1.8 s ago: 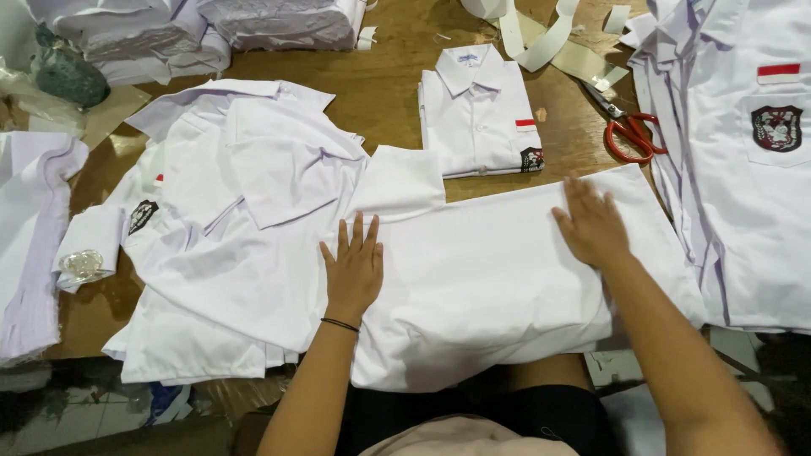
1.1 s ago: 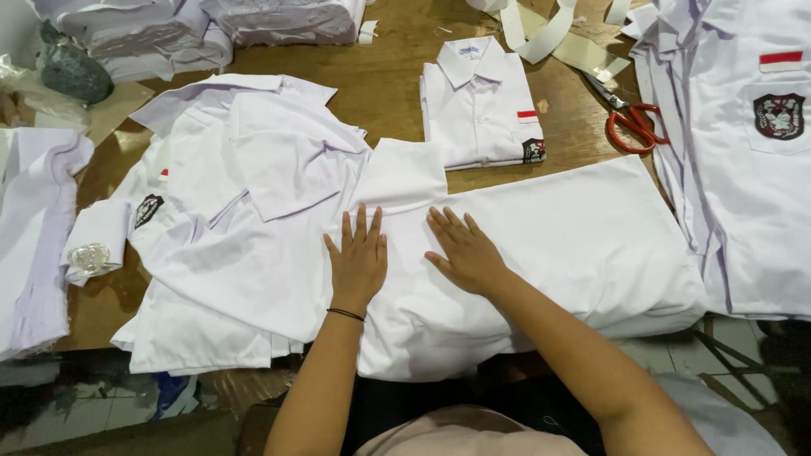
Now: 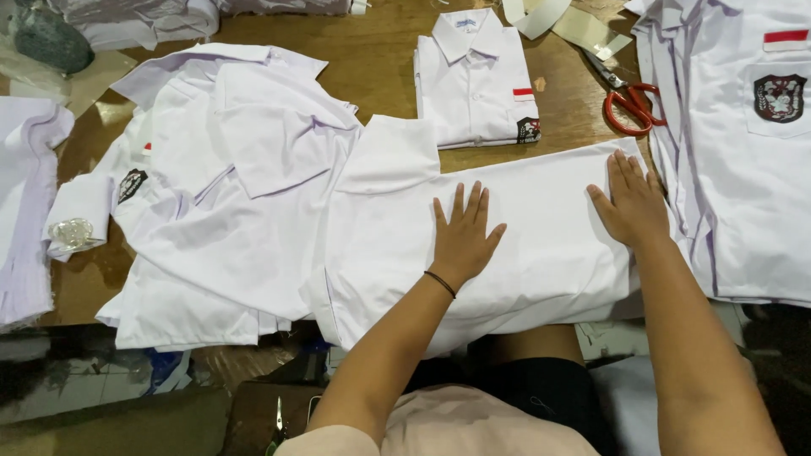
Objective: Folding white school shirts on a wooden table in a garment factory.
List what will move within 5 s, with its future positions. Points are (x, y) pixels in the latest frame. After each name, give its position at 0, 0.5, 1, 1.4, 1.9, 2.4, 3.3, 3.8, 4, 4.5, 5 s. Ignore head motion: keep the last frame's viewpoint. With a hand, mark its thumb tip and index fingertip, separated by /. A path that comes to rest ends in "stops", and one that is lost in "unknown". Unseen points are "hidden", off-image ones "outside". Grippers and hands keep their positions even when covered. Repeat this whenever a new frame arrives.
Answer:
left hand: (503, 225)/(484, 191) (387, 225)/(375, 196) (471, 235)/(453, 199) (393, 226)/(373, 192) (434, 173)/(423, 151) (398, 143)/(382, 124) (415, 160)/(399, 136) (387, 234)/(368, 204) (384, 228)/(363, 201) (433, 228)/(420, 202) (433, 227)/(420, 197)
right hand: (593, 187)/(613, 157) (591, 186)/(611, 157) (593, 187)/(611, 159) (592, 186)/(610, 158) (593, 187)/(610, 159) (591, 187)/(612, 161) (590, 185)/(610, 162) (589, 187)/(609, 164) (587, 185)/(607, 157) (453, 228)/(456, 197) (600, 187)/(614, 158)

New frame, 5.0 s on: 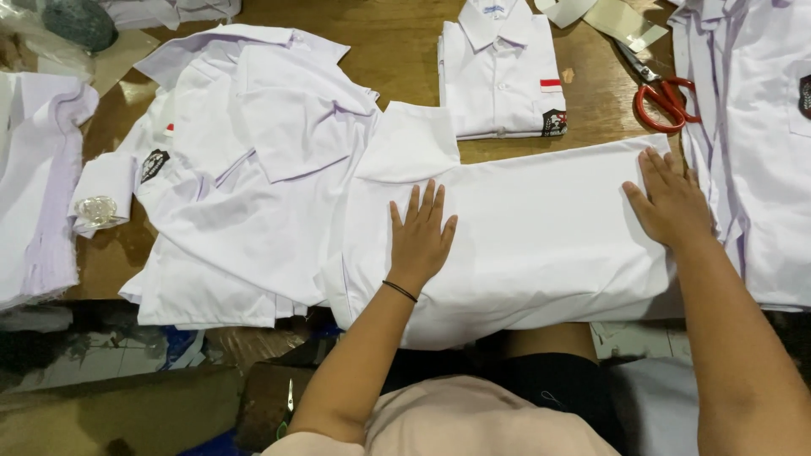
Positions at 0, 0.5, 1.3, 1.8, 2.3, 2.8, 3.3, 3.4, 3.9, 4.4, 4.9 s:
white short-sleeved school shirt: (514, 248) (514, 248) (514, 248) (514, 248) (514, 248) (509, 247) (510, 237) (512, 232) (502, 173) (480, 167) (478, 178)
left hand: (453, 218)/(441, 187) (439, 215)/(429, 186) (441, 215)/(431, 185) (449, 214)/(433, 187) (426, 235)/(411, 199) (364, 188)/(338, 171) (359, 168)/(363, 149) (357, 164)/(361, 144) (307, 45)/(299, 4) (358, 182)/(326, 142) (338, 249)/(312, 223)
right hand: (628, 183)/(644, 154) (439, 210)/(439, 182) (614, 164)/(632, 135) (476, 238)/(484, 202) (616, 213)/(628, 181) (651, 171)/(671, 163) (650, 156)/(663, 165) (661, 149)/(668, 152) (726, 52)/(736, 17) (633, 150)/(643, 146) (657, 199)/(667, 206)

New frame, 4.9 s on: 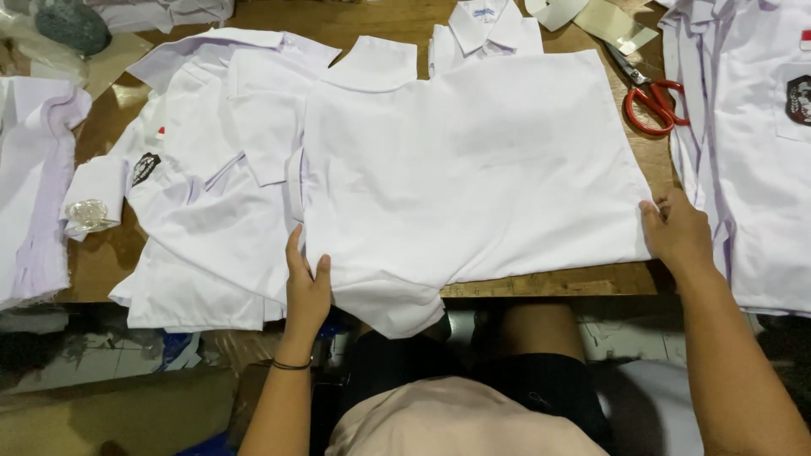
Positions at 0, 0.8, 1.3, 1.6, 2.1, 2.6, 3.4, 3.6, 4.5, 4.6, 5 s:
left hand: (325, 254)/(300, 228) (366, 328)/(359, 280) (380, 357)/(391, 330) (385, 320)/(403, 308) (436, 225)/(426, 197) (410, 225)/(397, 198) unknown
right hand: (646, 203)/(656, 210) (652, 210)/(658, 212) (646, 222)/(665, 200) (589, 197)/(594, 187) (453, 220)/(455, 191) (608, 193)/(621, 169) (517, 217)/(521, 191) (567, 213)/(575, 188) (526, 281)/(524, 276) (528, 281)/(523, 277) (549, 286)/(556, 283)

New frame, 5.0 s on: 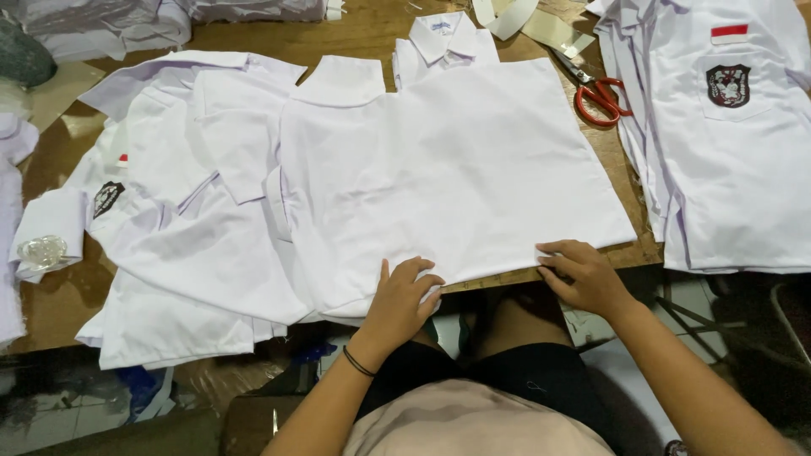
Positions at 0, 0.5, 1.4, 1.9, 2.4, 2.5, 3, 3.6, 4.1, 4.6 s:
left hand: (439, 295)/(440, 287) (472, 227)/(472, 196) (357, 237)/(330, 206) (354, 236)/(325, 207) (358, 235)/(329, 207) stops
right hand: (535, 268)/(541, 265) (476, 226)/(464, 193) (566, 193)/(580, 165) (370, 249)/(368, 211) (505, 203)/(515, 168) (537, 195)/(549, 162) (521, 165)/(532, 128) (557, 144)/(567, 111) (504, 173)/(514, 131) (549, 164)/(564, 135)

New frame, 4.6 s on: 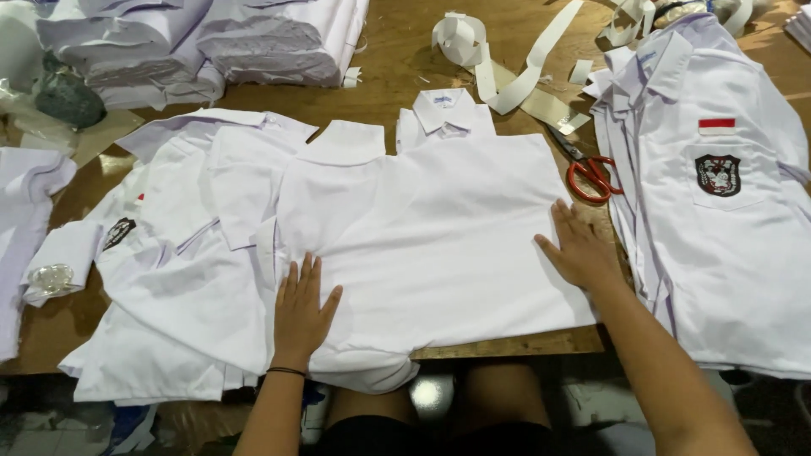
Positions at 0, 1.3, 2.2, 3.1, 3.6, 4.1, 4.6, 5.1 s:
left hand: (341, 287)/(319, 262) (403, 290)/(388, 248) (337, 281)/(296, 262) (337, 238)/(295, 224) (378, 301)/(361, 266) (385, 279)/(370, 249) (403, 266)/(387, 241) (402, 264)/(386, 239)
right hand: (536, 235)/(554, 208) (543, 272)/(560, 240) (544, 273)/(561, 241) (549, 272)/(562, 243) (549, 272)/(563, 242) (464, 268)/(470, 236) (429, 246)/(433, 221) (495, 230)/(502, 207)

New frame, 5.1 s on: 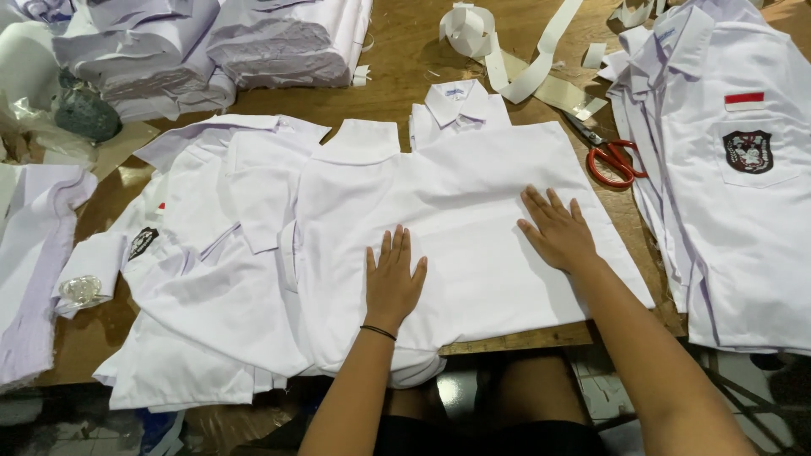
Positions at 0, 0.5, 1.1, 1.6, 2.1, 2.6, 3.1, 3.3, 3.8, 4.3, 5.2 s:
left hand: (425, 258)/(407, 235) (448, 213)/(428, 186) (450, 203)/(429, 179) (433, 199)/(408, 182) (452, 203)/(433, 180) (426, 211)/(404, 194) (326, 393)/(310, 379) (360, 388)/(344, 368) (349, 413)/(342, 381) (396, 454)/(395, 434) (338, 238)/(367, 240)
right hand: (518, 220)/(523, 197) (491, 197)/(506, 165) (503, 176)/(519, 157) (549, 164)/(571, 154) (476, 190)/(484, 166) (567, 197)/(583, 178) (627, 314)/(615, 289) (629, 307)/(620, 292) (659, 304)/(646, 300) (660, 323)/(650, 315) (611, 227)/(618, 228)

